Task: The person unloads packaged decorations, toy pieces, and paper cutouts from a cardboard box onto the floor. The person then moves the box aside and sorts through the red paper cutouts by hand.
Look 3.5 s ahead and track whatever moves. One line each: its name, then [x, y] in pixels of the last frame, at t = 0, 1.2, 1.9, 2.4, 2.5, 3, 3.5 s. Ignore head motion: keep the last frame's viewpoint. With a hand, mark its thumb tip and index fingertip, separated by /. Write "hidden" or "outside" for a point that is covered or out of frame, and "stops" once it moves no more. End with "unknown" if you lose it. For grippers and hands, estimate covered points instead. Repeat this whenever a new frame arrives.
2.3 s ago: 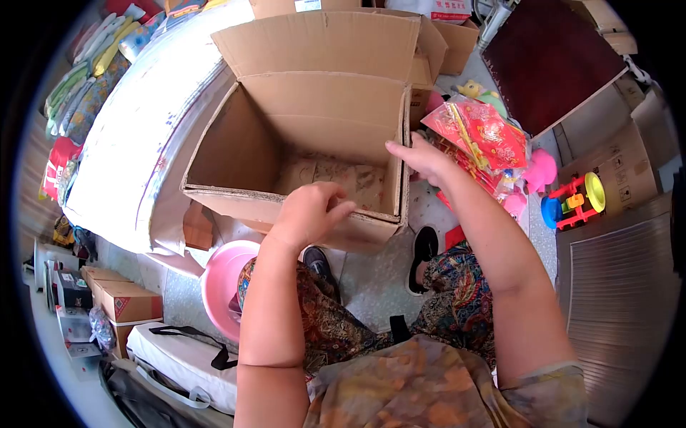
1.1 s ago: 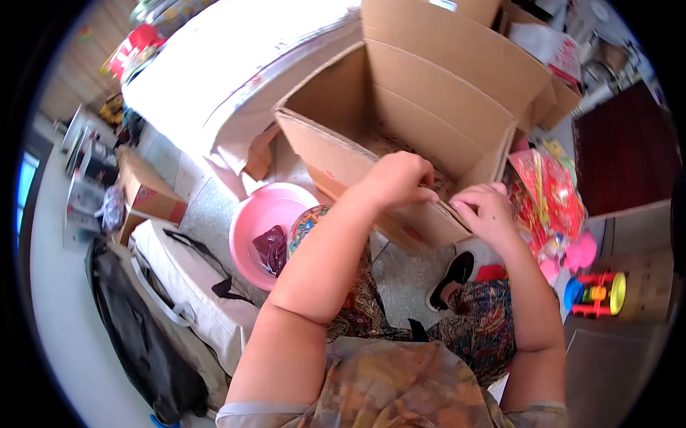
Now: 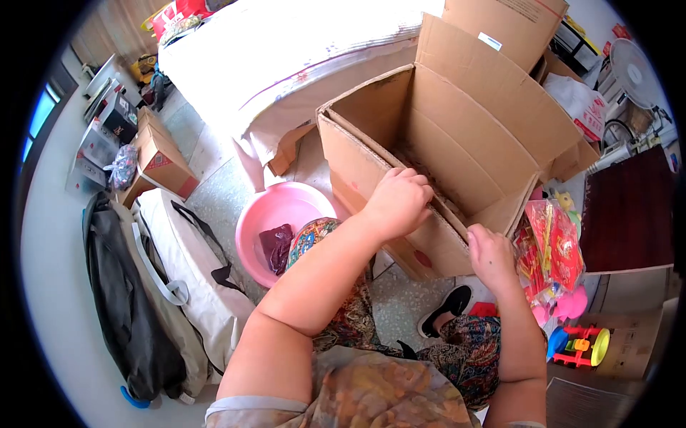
large open cardboard box: [429, 166] [425, 165] [427, 164] [431, 165] [433, 165] [460, 175] [481, 188]
left hand: [424, 213]/[424, 200] [417, 212]/[420, 204] [421, 209]/[417, 201] [346, 116]/[326, 110] [346, 113]/[319, 113] [351, 122]/[336, 117] [345, 154]/[334, 129]
right hand: [471, 237]/[474, 238] [461, 238]/[471, 242] [462, 233]/[471, 241] [470, 246]/[475, 252] [472, 252]/[476, 258] [485, 296]/[488, 297] [486, 320]/[491, 317]

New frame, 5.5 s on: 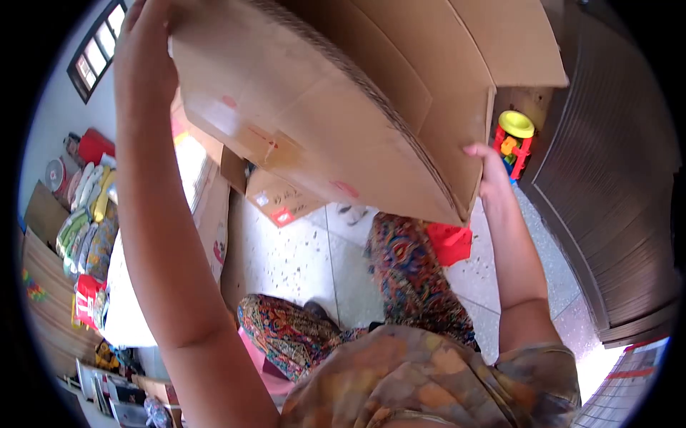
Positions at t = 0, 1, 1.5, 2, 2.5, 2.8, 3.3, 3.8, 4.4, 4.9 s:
large open cardboard box: [354, 107] [527, 126] [590, 208] [586, 235] [595, 253] [588, 257] [577, 254] [558, 232] [535, 221] [535, 225]
left hand: [158, 34]/outside outside/[387, 11] [621, 123]/[606, 74] [611, 251]/[628, 211] [556, 263]/[570, 241] [541, 228]/[539, 201] [534, 240]/[523, 221] [482, 212]/[470, 190] [445, 199]/[432, 192] [435, 184]/[430, 184]
right hand: [465, 149]/[454, 141] [538, 256]/[529, 242] [529, 270]/[521, 257] [495, 310]/[488, 299] [511, 341]/[505, 334] [561, 357]/[554, 356] [620, 338]/[617, 331] [623, 330]/[622, 323] [551, 336]/[544, 326] [570, 325]/[570, 312]

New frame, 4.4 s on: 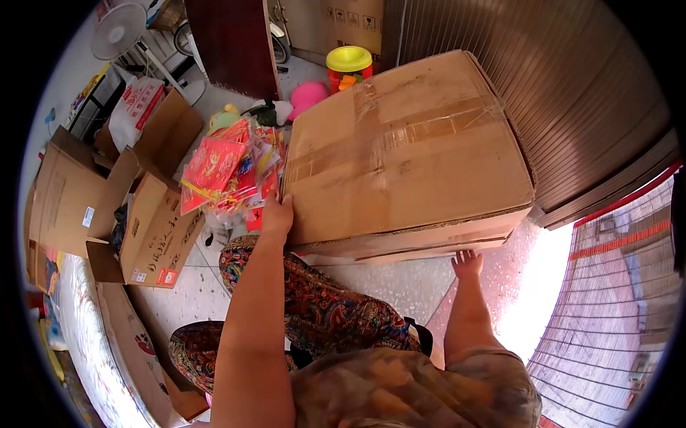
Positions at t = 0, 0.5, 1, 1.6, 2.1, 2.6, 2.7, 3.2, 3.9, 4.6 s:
large open cardboard box: [405, 160] [407, 167] [445, 95] [388, 81] [165, 224] [108, 297] [114, 309] [148, 316] [161, 305] [154, 308]
left hand: [290, 193]/[275, 191] [273, 182]/[270, 182] [229, 61]/[241, 68] [176, 135]/[192, 131] unknown
right hand: [482, 254]/[468, 247] [496, 240]/[489, 227] [523, 210]/[513, 193] [584, 115]/[570, 98] unknown

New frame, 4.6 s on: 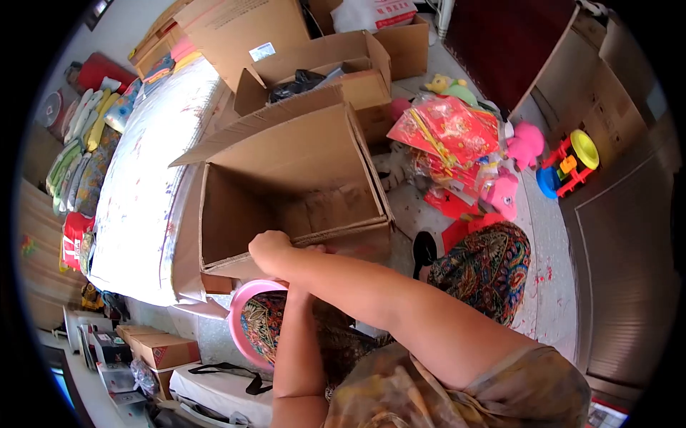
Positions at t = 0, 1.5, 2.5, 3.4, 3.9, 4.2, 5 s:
large open cardboard box: [292, 193] [295, 178] [382, 185] [384, 186] stops
stack of red paper cutouts: [467, 228] [467, 228] [467, 228] [496, 231] [501, 228] [494, 231] [491, 226]
left hand: [332, 258]/[330, 248] [346, 251]/[343, 239] [378, 207]/[378, 197] [366, 199]/[361, 189] stops
right hand: [263, 256]/[266, 254] [332, 95]/[334, 91] [495, 274]/[494, 273] [479, 256]/[481, 258] [484, 243]/[487, 240] [472, 238]/[474, 234] [497, 231]/[497, 233]

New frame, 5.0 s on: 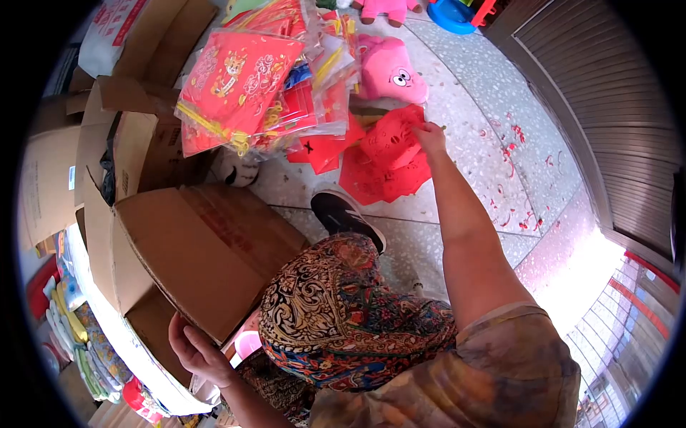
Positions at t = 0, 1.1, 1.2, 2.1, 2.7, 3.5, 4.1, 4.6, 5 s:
large open cardboard box: [193, 270] [193, 274] [193, 270] [192, 271] [192, 272] [190, 274] [191, 276] [191, 303] [190, 374]
stack of red paper cutouts: [386, 156] [387, 162] [386, 160] [391, 165] [387, 168] [387, 178] [398, 183] [441, 226] [482, 175]
right hand: [414, 126]/[418, 125] [384, 171]/[390, 159] [376, 170]/[378, 154] [409, 164]/[415, 150] [410, 163]/[417, 146] [409, 182]/[411, 174] [420, 184]/[426, 168] [457, 221]/[464, 208] [520, 179]/[524, 161]

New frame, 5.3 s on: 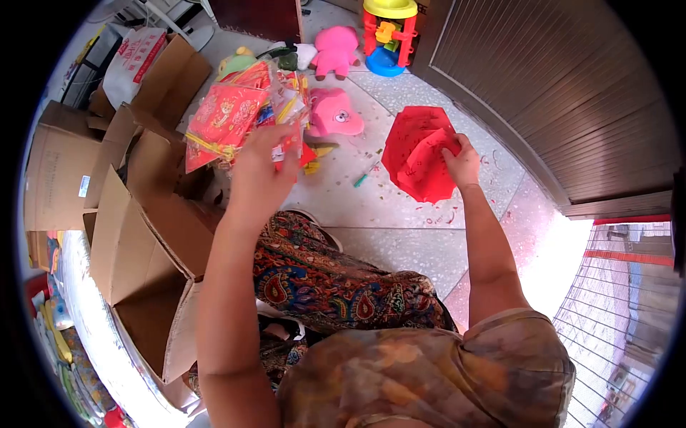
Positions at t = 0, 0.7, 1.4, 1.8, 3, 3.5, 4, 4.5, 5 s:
stack of red paper cutouts: [421, 153] [427, 148] [383, 133] [377, 127] [365, 113] [362, 115] [366, 107] [376, 115] [380, 120]
left hand: [288, 148]/[287, 129] [348, 167]/[339, 159] [367, 154]/[355, 127] [353, 145]/[346, 125] [332, 143]/[335, 124] unknown
right hand: [444, 149]/[453, 136] [451, 148]/[457, 140] [422, 142]/[430, 132] [424, 144]/[439, 123] [364, 224]/[351, 205] [351, 235]/[328, 217] [373, 216]/[353, 195] [440, 131]/[453, 101] [436, 125]/[453, 98]

